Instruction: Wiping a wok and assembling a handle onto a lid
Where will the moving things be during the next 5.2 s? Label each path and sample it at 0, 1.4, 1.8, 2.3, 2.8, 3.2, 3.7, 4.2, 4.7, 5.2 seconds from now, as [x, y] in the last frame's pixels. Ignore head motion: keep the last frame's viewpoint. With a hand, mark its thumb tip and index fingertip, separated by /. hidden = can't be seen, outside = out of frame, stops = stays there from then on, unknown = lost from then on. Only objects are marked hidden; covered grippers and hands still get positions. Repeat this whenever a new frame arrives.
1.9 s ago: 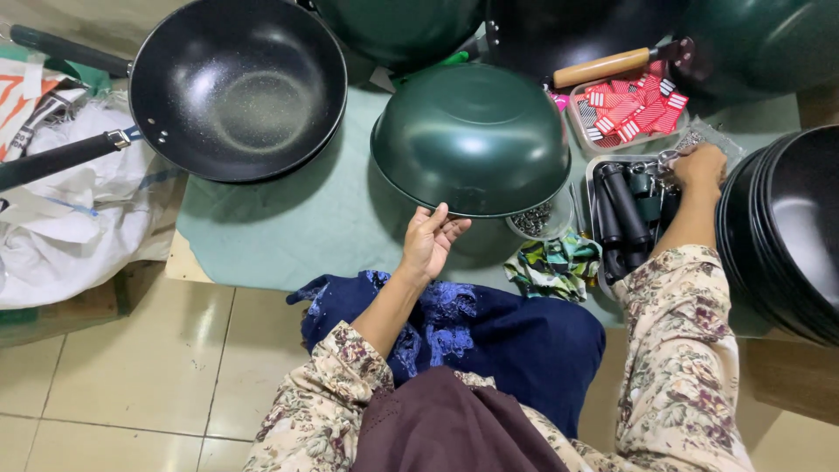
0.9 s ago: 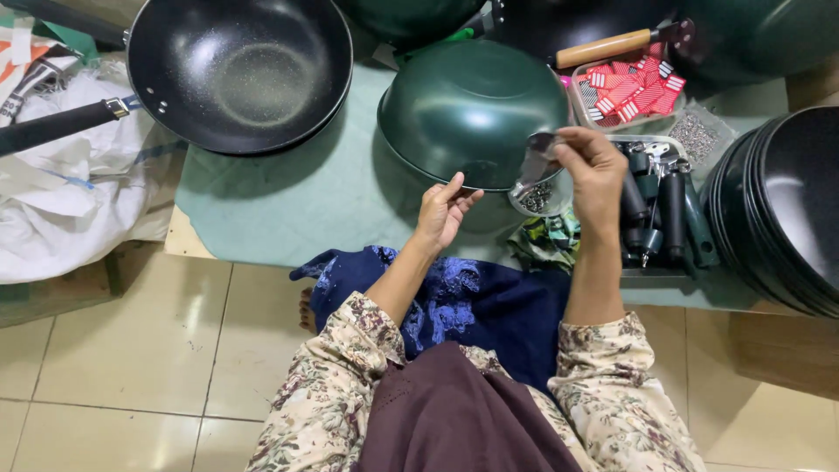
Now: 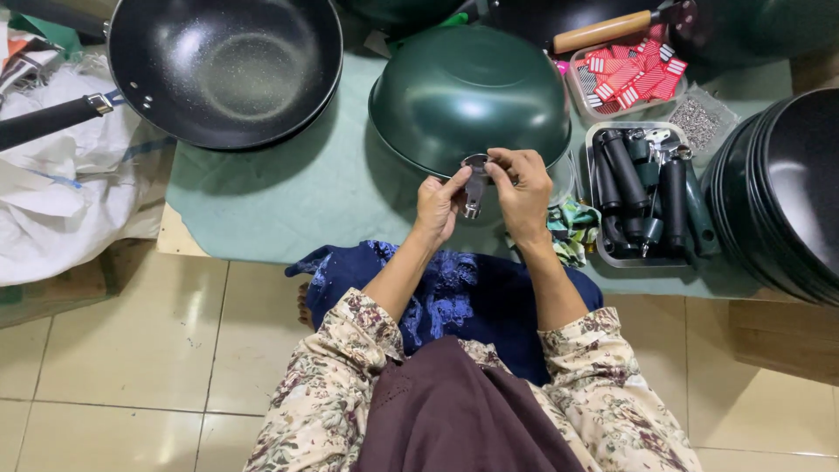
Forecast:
left hand: [469, 171]/[468, 163] [471, 166]/[473, 178] [470, 165]/[471, 178] [469, 163]/[472, 174] [468, 165]/[473, 172] [467, 169]/[471, 170] [467, 167]/[473, 170] [467, 164]/[471, 177] stops
right hand: [489, 164]/[491, 149] [490, 164]/[486, 145] [516, 157]/[510, 139] [492, 164]/[491, 144] [494, 160]/[492, 143] [496, 162]/[498, 141] [497, 162]/[494, 148] [494, 165]/[492, 152] [586, 158]/[568, 149] [537, 189]/[543, 182]

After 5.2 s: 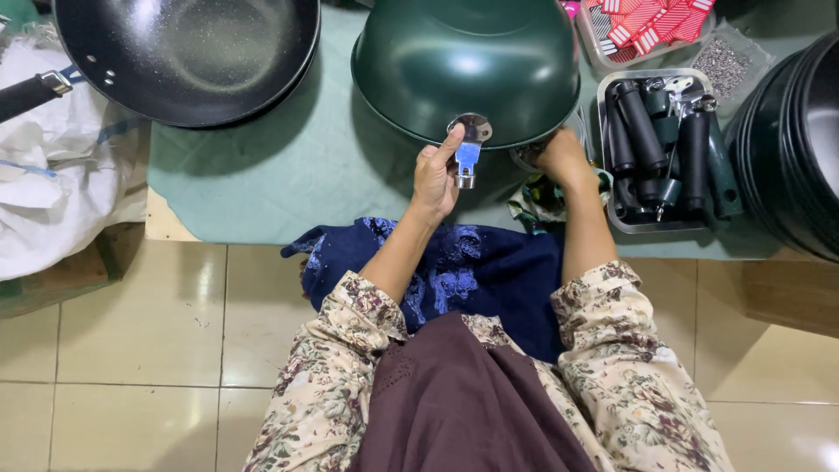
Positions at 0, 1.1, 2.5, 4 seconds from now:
dark green wok: [465, 68] [470, 53] [473, 43] [473, 42]
metal handle bracket: [468, 149] [472, 140] [479, 128] [470, 129]
left hand: [461, 131]/[465, 147] [465, 123]/[463, 144] [474, 103]/[470, 130] [463, 106]/[457, 131]
right hand: [541, 152]/[548, 143] [569, 135]/[565, 132] [497, 106]/[497, 84] [573, 117]/[567, 113]

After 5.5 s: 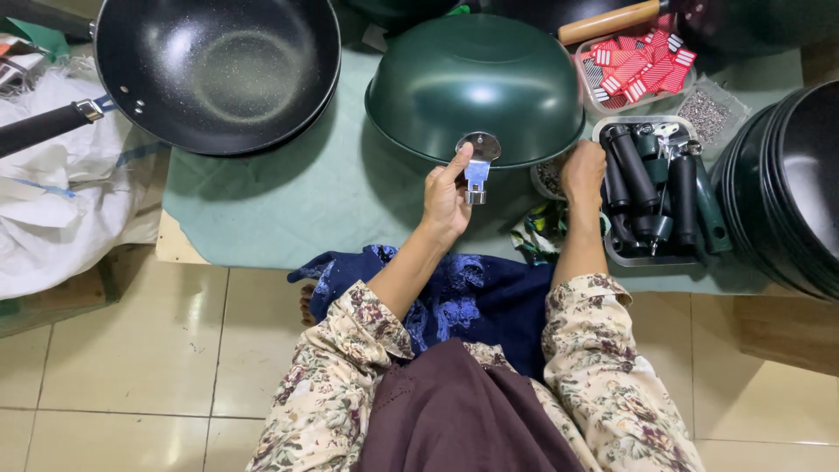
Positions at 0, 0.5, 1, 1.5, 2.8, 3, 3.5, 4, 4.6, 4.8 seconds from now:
left hand: [472, 147]/[460, 173] [469, 148]/[464, 167] [474, 147]/[475, 163] stops
right hand: [570, 156]/[572, 157] [604, 125]/[609, 122] [485, 148]/[487, 147] [484, 147]/[485, 142] [475, 154]/[488, 137] [491, 148]/[487, 137] [486, 150]/[493, 133] [494, 146]/[492, 133] [519, 155]/[492, 153] [517, 156]/[487, 144]

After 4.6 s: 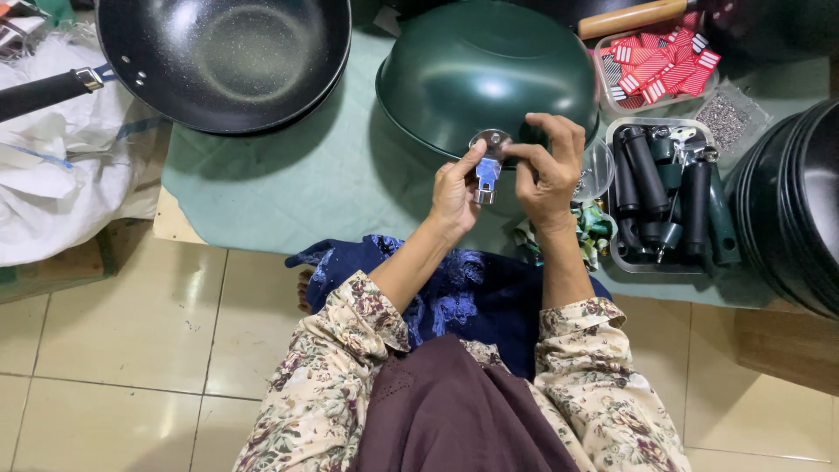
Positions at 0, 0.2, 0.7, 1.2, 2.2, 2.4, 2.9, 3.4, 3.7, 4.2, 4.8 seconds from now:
right hand: [531, 148]/[504, 145] [529, 149]/[498, 135] [533, 150]/[503, 136] [528, 150]/[499, 149] [497, 139]/[494, 135] [498, 137]/[498, 135] [496, 137]/[498, 131] [498, 137]/[503, 135] [635, 112]/[633, 105] [572, 165]/[569, 161] [567, 161]/[572, 157]

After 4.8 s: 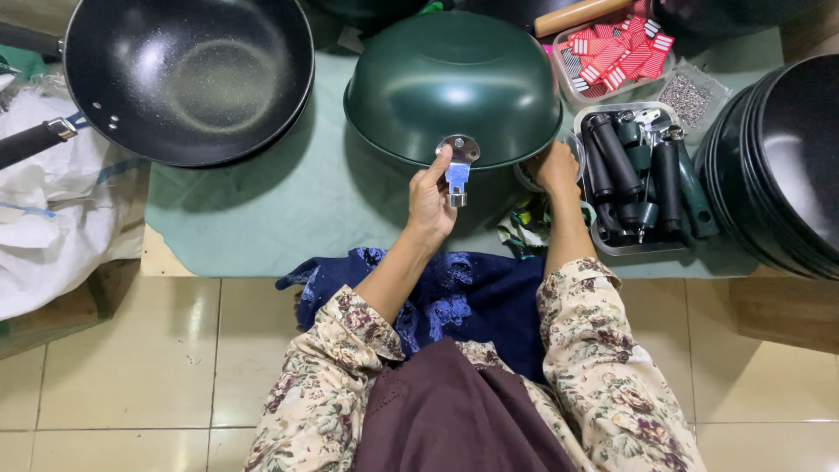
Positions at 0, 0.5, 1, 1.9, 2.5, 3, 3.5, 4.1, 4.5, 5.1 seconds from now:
right hand: [537, 157]/[542, 153] [518, 154]/[535, 150] [521, 148]/[530, 147] [538, 140]/[539, 134] [473, 156]/[473, 145] [464, 159]/[467, 140] [464, 155]/[461, 134] [462, 156]/[458, 136] [487, 140]/[473, 138] [551, 155]/[544, 153]

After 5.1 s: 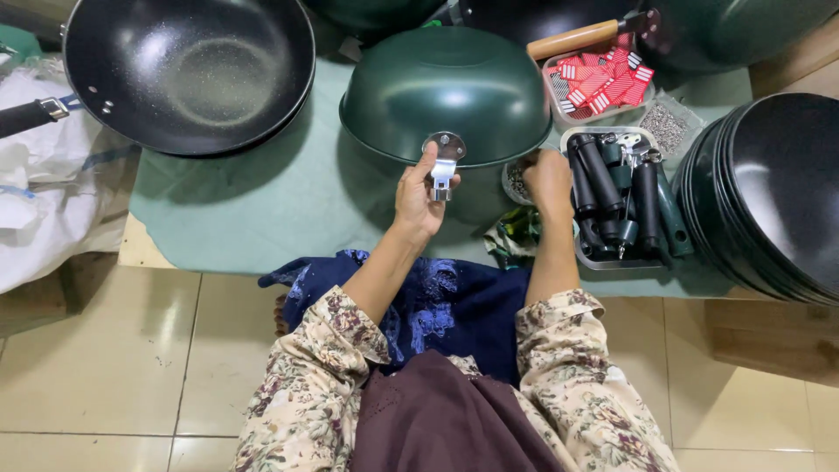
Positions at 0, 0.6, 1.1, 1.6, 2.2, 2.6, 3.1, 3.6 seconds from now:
left hand: [433, 144]/[432, 165] [437, 149]/[434, 168] [438, 150]/[436, 164] [439, 150]/[439, 161] [439, 157]/[445, 158] [441, 158]/[445, 159] [441, 158]/[445, 160] [439, 160]/[450, 156]
right hand: [538, 167]/[532, 166] [517, 168]/[523, 167] [520, 175]/[530, 174] [518, 158]/[522, 161] [519, 155]/[521, 157] [506, 169]/[527, 152] [530, 144]/[535, 143] [563, 129]/[570, 133]

